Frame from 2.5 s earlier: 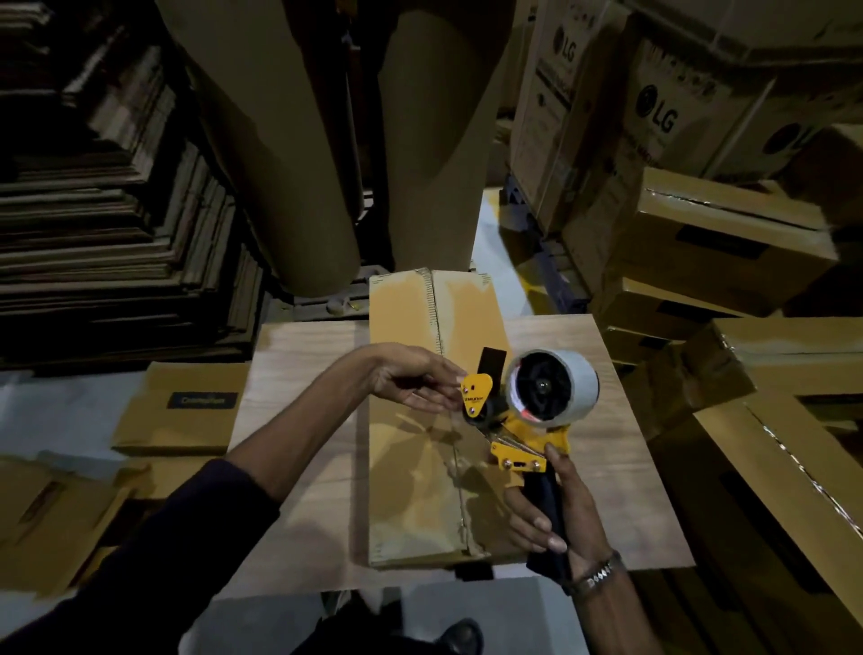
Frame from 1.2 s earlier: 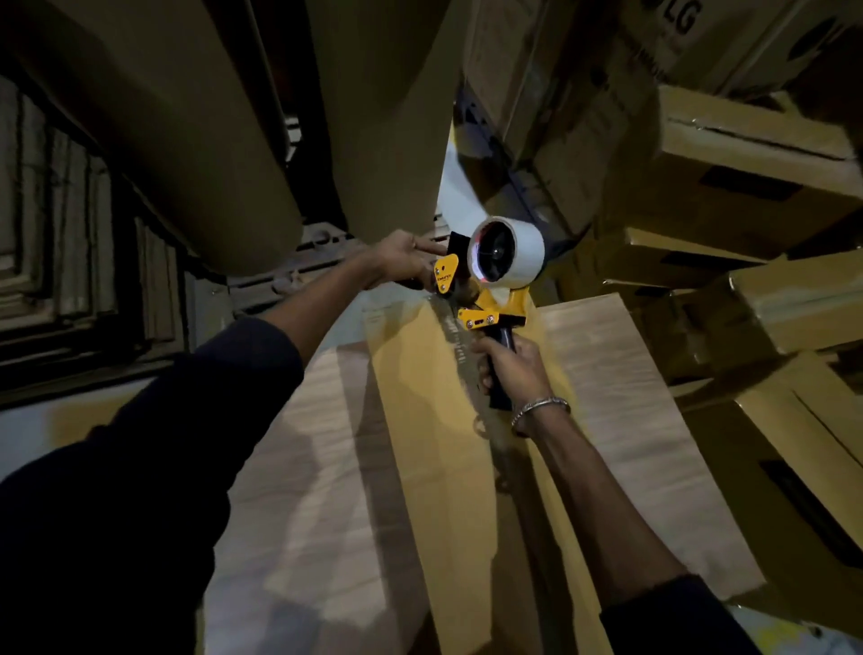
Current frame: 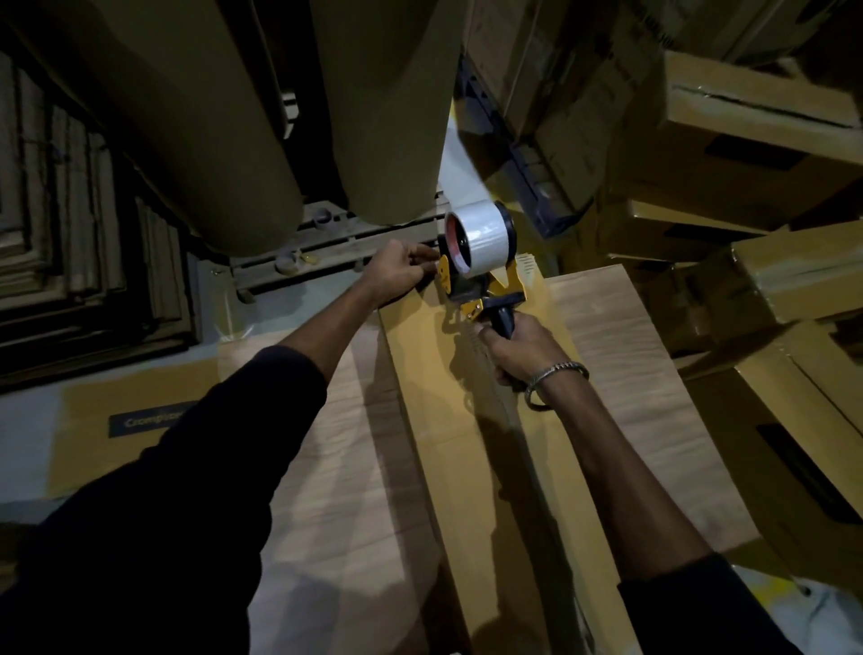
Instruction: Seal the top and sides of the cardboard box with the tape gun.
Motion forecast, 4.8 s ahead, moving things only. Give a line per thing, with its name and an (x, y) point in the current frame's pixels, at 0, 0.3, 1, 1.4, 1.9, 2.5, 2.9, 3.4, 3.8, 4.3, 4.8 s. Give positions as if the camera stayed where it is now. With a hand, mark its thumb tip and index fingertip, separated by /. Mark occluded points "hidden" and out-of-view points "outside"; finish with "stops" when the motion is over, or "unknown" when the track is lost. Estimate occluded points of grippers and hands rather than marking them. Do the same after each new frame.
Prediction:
yellow and black tape gun: (481, 273) (481, 292) (508, 334) (517, 360) (516, 387) (539, 412) (549, 478) (577, 521) (599, 584) outside outside
left hand: (435, 271)/(445, 263) (449, 268)/(451, 264) (468, 278)/(453, 262) (466, 279)/(464, 249) (476, 335)/(492, 297) (495, 391)/(497, 358) (499, 401)/(505, 356) (509, 452)/(515, 409) (533, 541)/(532, 492) (541, 535)/(549, 484) (571, 610)/(587, 560)
right hand: (478, 322)/(489, 335) (478, 346)/(489, 360) (500, 391)/(511, 399) (502, 416)/(517, 430) (519, 453)/(531, 454) (529, 475)/(541, 491) (547, 552)/(555, 547) (577, 603)/(586, 604) outside outside outside

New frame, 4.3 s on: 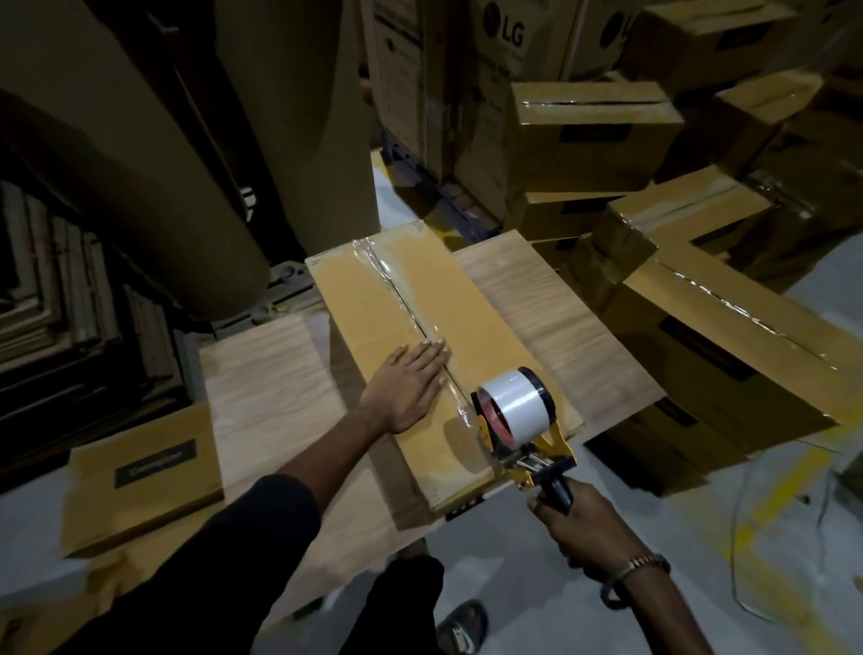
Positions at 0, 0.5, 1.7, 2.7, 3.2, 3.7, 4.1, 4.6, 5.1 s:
yellow and black tape gun: (523, 435) (532, 450) (556, 516) (651, 432) (534, 380) (477, 375) (389, 355) (382, 334) (353, 343)
long brown cardboard box: (431, 358) (431, 358) (431, 358) (438, 354) (470, 354) (468, 349) (474, 343) stops
left hand: (443, 376)/(447, 347) (475, 421)/(486, 392) (510, 455)/(495, 398) (498, 496)/(523, 440) (390, 465)/(424, 440) (365, 432)/(364, 408) (319, 356)/(353, 381) (307, 365)/(338, 358) (302, 379)/(309, 364)
right hand: (530, 503)/(540, 512) (540, 523)/(552, 532) (552, 598)/(563, 612) (627, 494)/(634, 507) (522, 439)/(530, 443) (468, 439)/(465, 437) (395, 416)/(392, 412) (375, 390)/(371, 390) (357, 392)/(365, 396)

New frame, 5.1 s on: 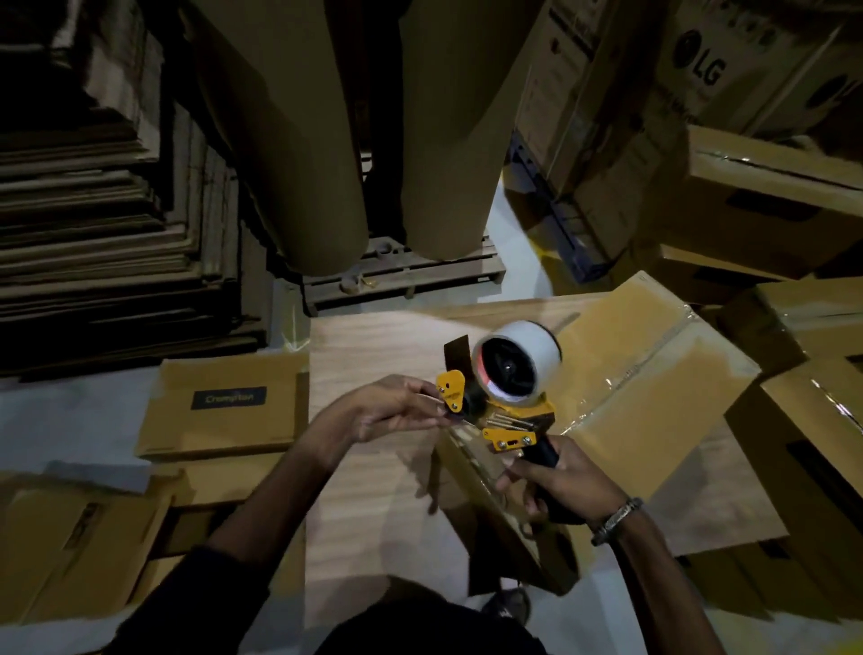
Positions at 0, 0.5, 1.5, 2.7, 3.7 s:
yellow and black tape gun: (507, 398) (470, 408) (475, 415) (508, 458) (549, 503)
left hand: (442, 416)/(450, 401) (424, 424)/(435, 411) (440, 429)/(448, 421) (454, 445)/(459, 430) (491, 476)/(485, 433)
right hand: (504, 457)/(502, 457) (471, 467)/(483, 477) (479, 479)/(491, 485) (513, 528)/(517, 528) (559, 588)/(558, 584)

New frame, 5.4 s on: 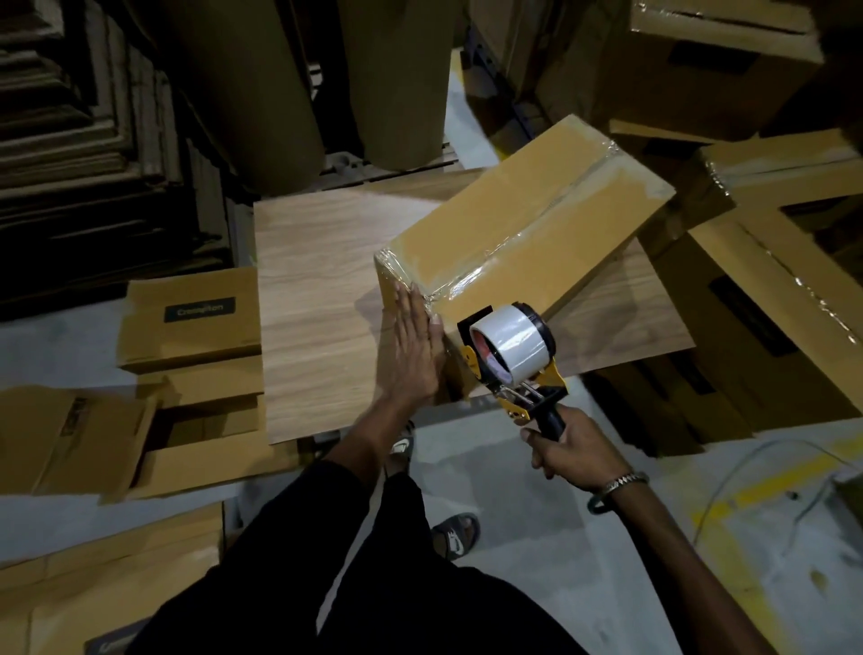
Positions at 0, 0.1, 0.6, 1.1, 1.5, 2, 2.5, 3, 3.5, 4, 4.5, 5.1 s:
yellow and black tape gun: (514, 369) (514, 371) (533, 385) (561, 429) (598, 384) (614, 303) (614, 211) (649, 209) (674, 180) (647, 114) (629, 114) (639, 112)
long brown cardboard box: (519, 246) (519, 246) (519, 246) (519, 246) (518, 243) (510, 238) (494, 248) (477, 254) stops
left hand: (433, 329)/(416, 293) (433, 327)/(415, 289) (433, 314)/(408, 285) (431, 318)/(409, 290) (469, 329)/(428, 319) (446, 315)/(408, 295) (441, 283)/(434, 252) (586, 230)/(590, 240) (615, 199)/(623, 198) (598, 121)/(599, 128) (586, 128)/(592, 131) (579, 142)/(593, 138)
right hand: (523, 432)/(522, 425) (523, 434)/(522, 429) (535, 451)/(534, 449) (564, 504)/(562, 501) (581, 451)/(578, 444) (588, 365)/(586, 362) (587, 274)/(586, 266) (635, 258)/(628, 258) (678, 230)/(676, 232) (633, 173)/(636, 170) (622, 163)/(621, 164) (627, 170)/(622, 158)

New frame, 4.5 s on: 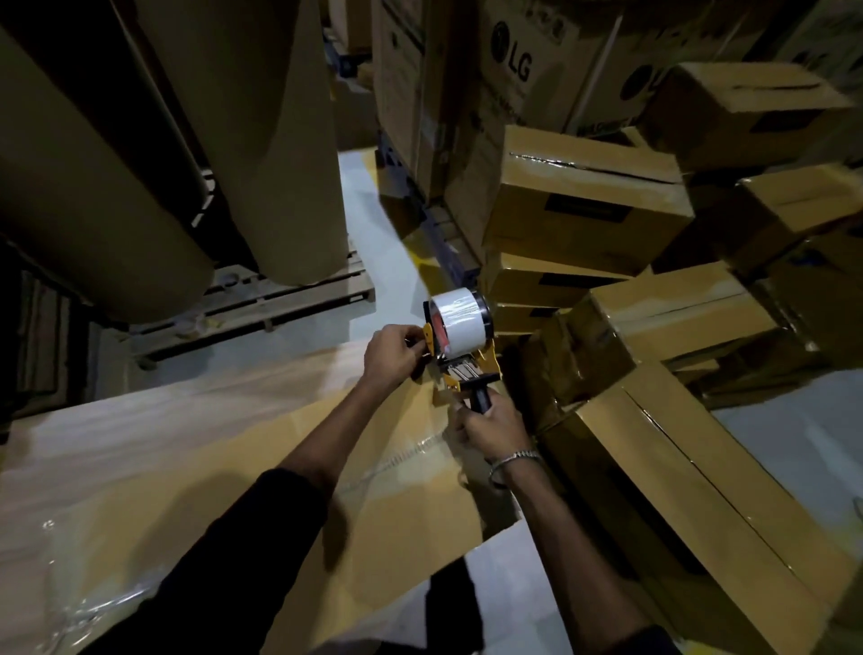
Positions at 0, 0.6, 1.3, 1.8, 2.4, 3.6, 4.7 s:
yellow and black tape gun: (461, 348) (471, 348) (490, 374) (495, 386) (522, 423) (569, 516) (581, 572)
left hand: (423, 345)/(429, 351) (419, 359)/(433, 357) (430, 354)/(443, 359) (441, 356)/(447, 356) (461, 401)/(463, 395) (479, 444)/(482, 439) (513, 496)/(503, 483)
right hand: (454, 416)/(458, 409) (463, 422)/(453, 411) (484, 450)/(484, 447) (484, 463)/(485, 454) (515, 505)/(511, 499) (574, 616)/(570, 607) outside

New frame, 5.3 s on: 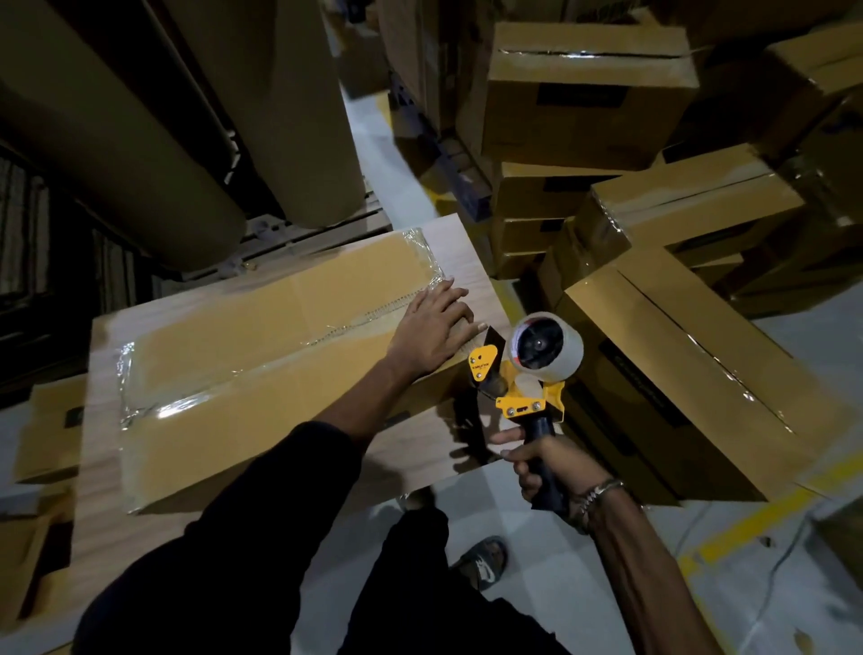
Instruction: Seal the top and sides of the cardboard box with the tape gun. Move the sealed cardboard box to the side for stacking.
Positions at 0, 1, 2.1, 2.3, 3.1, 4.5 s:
yellow and black tape gun: (529, 378) (522, 382) (526, 409) (534, 385) (502, 366) (486, 378)
long brown cardboard box: (294, 367) (294, 367) (294, 367) (289, 365) (241, 373) (250, 373)
left hand: (478, 324)/(467, 324) (480, 329)/(467, 327) (481, 328)/(470, 324) (486, 353)/(470, 332) (430, 376)/(425, 359) (305, 393)/(280, 359)
right hand: (506, 458)/(490, 444) (514, 467)/(489, 457) (528, 478)/(527, 483) (534, 452)/(536, 458) (490, 407)/(496, 414) (384, 325)/(417, 303)

